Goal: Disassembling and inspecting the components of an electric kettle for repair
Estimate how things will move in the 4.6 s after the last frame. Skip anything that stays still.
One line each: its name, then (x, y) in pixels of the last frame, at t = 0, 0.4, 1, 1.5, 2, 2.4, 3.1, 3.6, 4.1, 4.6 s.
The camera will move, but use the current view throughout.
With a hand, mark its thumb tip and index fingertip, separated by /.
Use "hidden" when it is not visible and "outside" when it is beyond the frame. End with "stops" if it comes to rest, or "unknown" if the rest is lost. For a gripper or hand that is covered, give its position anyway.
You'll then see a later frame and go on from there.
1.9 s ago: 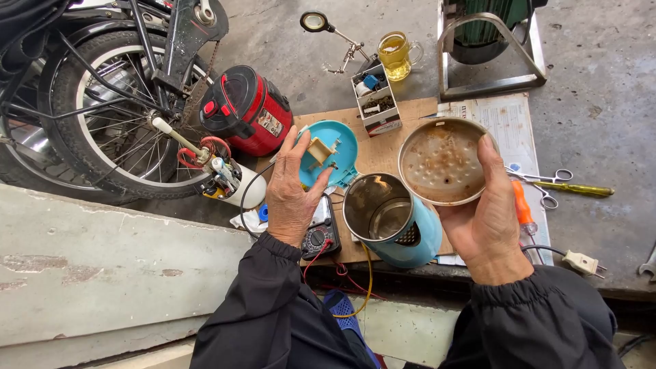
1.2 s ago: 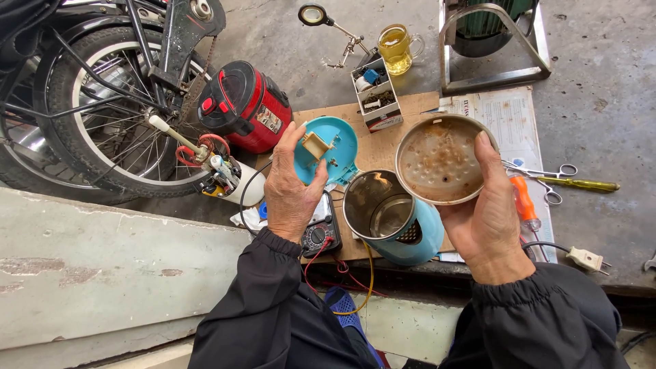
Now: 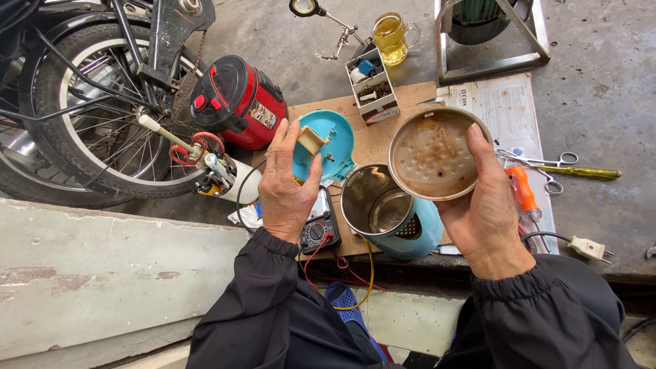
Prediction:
rusty perforated round metal lid plate: (439, 154) (440, 152) (428, 164) (349, 239) (299, 266) (284, 274) (316, 263) (446, 111) (433, 134) (424, 134)
left hand: (317, 156)/(297, 123) (317, 154)/(293, 120) (323, 155)/(296, 123) (319, 250)/(346, 223) (311, 272)/(316, 257) (311, 285)/(318, 256) (333, 281)/(337, 249) (325, 175)/(335, 162) (320, 158)/(333, 156) (320, 155)/(333, 153)
right hand: (479, 130)/(460, 123) (480, 129)/(461, 123) (490, 133)/(457, 129) (419, 195)/(395, 193) (380, 250)/(369, 242) (366, 263)/(363, 253) (382, 263)/(374, 254) (477, 128)/(474, 129) (451, 147)/(455, 149) (454, 145)/(458, 142)

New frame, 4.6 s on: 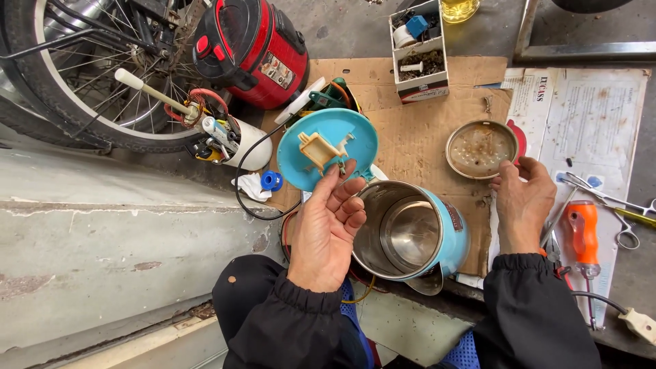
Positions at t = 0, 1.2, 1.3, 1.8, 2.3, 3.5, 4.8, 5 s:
turquoise electric kettle with hinged lid: (406, 232) (406, 232) (406, 232) (406, 232) (404, 242) (389, 254) (400, 256) (398, 246)
left hand: (330, 173)/(349, 164) (258, 195)/(266, 166) (227, 179)/(247, 167) (315, 222)/(312, 154) (343, 192)/(344, 185) (337, 197)/(345, 176) (342, 187)/(344, 188) (347, 191)/(341, 192)
right hand: (509, 165)/(515, 158) (387, 237)/(399, 204) (408, 236)/(422, 211) (473, 158)/(494, 138) (463, 177)/(482, 166) (379, 197)/(376, 190) outside (548, 176)/(548, 167)

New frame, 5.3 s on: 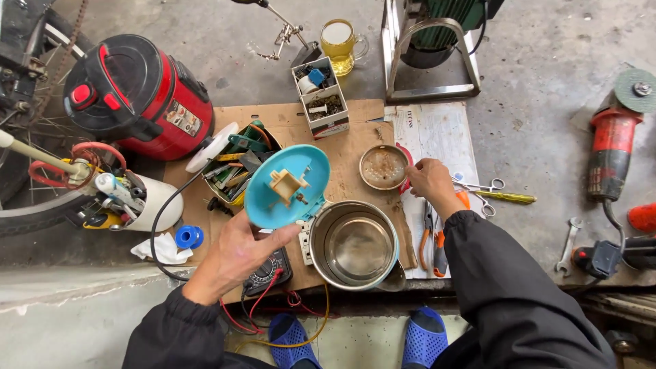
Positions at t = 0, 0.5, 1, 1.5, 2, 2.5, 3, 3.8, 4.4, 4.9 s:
turquoise electric kettle with hinged lid: (355, 246) (342, 237) (342, 237) (341, 237) (361, 220) (352, 223) (352, 226) (355, 242) (361, 233) (366, 228)
left hand: (291, 234)/(284, 216) (198, 191)/(207, 185) (234, 195)/(239, 193) (244, 179)/(244, 182) (257, 194)/(257, 194) (259, 194)/(252, 194) (259, 204)/(258, 203) (250, 217)/(253, 219) (249, 195)/(249, 198) (248, 195)/(242, 198)
right hand: (409, 170)/(416, 171) (410, 170)/(410, 177) (417, 129)/(427, 113) (387, 215)/(385, 196) (412, 207)/(409, 199) (400, 213)/(397, 195) (397, 212)/(397, 196) (393, 214)/(403, 216) (396, 214)/(395, 213) (394, 217)/(402, 212)

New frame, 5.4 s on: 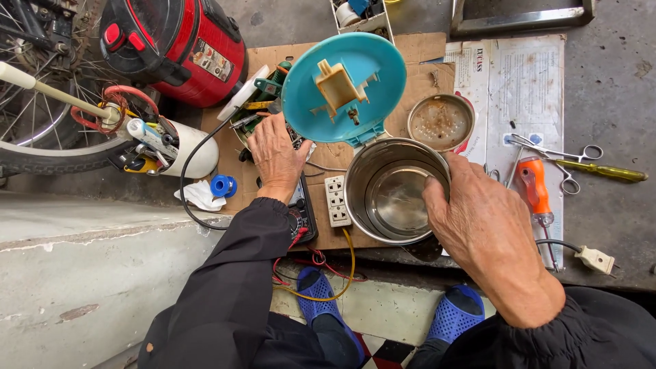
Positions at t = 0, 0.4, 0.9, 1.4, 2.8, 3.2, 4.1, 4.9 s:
turquoise electric kettle with hinged lid: (398, 193) (397, 193) (394, 195) (396, 196) (415, 201) (403, 202) (357, 225) (354, 215)
left hand: (308, 138)/(284, 116) (298, 139)/(279, 115) (296, 143)/(279, 116) (271, 143)/(260, 128) (365, 124)/(366, 108) (328, 130)/(340, 146) (254, 199)/(265, 191) (253, 198)/(261, 189)
right hand: (435, 184)/(449, 171) (442, 182)/(448, 179) (438, 183)/(446, 177) (438, 183)/(450, 183) (452, 238)/(478, 245) (413, 260)/(470, 225) (365, 266)/(383, 215) (347, 256)/(364, 198)

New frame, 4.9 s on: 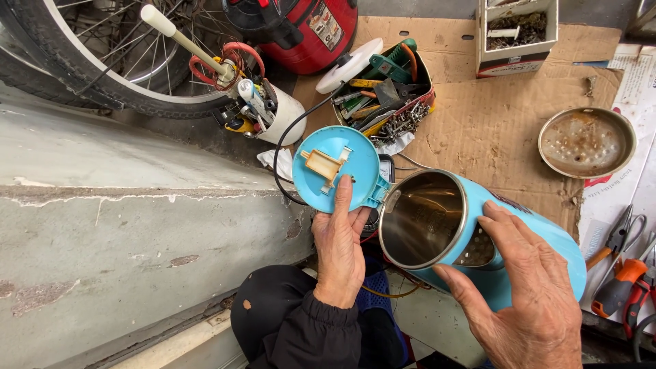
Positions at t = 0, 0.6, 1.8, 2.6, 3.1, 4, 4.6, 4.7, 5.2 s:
turquoise electric kettle with hinged lid: (461, 234) (484, 251) (509, 293) (510, 294) (502, 301) (457, 284) (456, 288) (457, 289) (462, 299)
left hand: (346, 188)/(348, 176) (382, 206)/(388, 195) (444, 254)/(432, 239) (444, 254)/(432, 240) (418, 237)/(417, 210) (376, 213)/(378, 197) (369, 210)/(371, 194) (369, 212)/(376, 198) (385, 224)/(383, 205)
right hand: (443, 276)/(486, 219) (543, 285)/(567, 228) (617, 347)/(633, 287) (604, 349)/(626, 297) (564, 356)/(597, 310) (479, 343)/(526, 301) (472, 346)/(519, 304) (476, 347)/(522, 308) (484, 349)/(537, 307)

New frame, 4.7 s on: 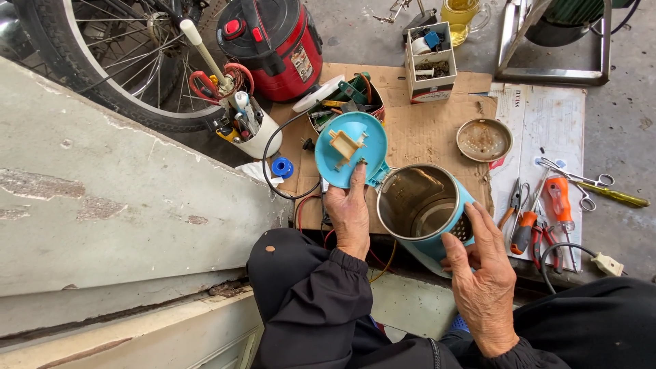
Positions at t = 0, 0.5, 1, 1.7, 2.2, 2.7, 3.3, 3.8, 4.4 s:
turquoise electric kettle with hinged lid: (427, 210) (432, 215) (436, 216) (439, 216) (440, 216) (440, 216) (440, 217) (442, 213) (448, 181)
left hand: (360, 169)/(361, 164) (374, 174)/(368, 166) (381, 177)/(376, 170) (381, 175)/(374, 172) (379, 173)/(373, 173) (374, 171)/(377, 172) (374, 172)/(379, 172) (379, 168)/(384, 167) (390, 139)/(392, 140)
right hand: (446, 243)/(468, 206) (451, 243)/(477, 205) (460, 245)/(484, 206) (464, 248)/(487, 210) (465, 248)/(490, 211) (471, 247)/(494, 210) (471, 248)/(494, 212) (480, 243)/(492, 208) (529, 159)/(532, 154)

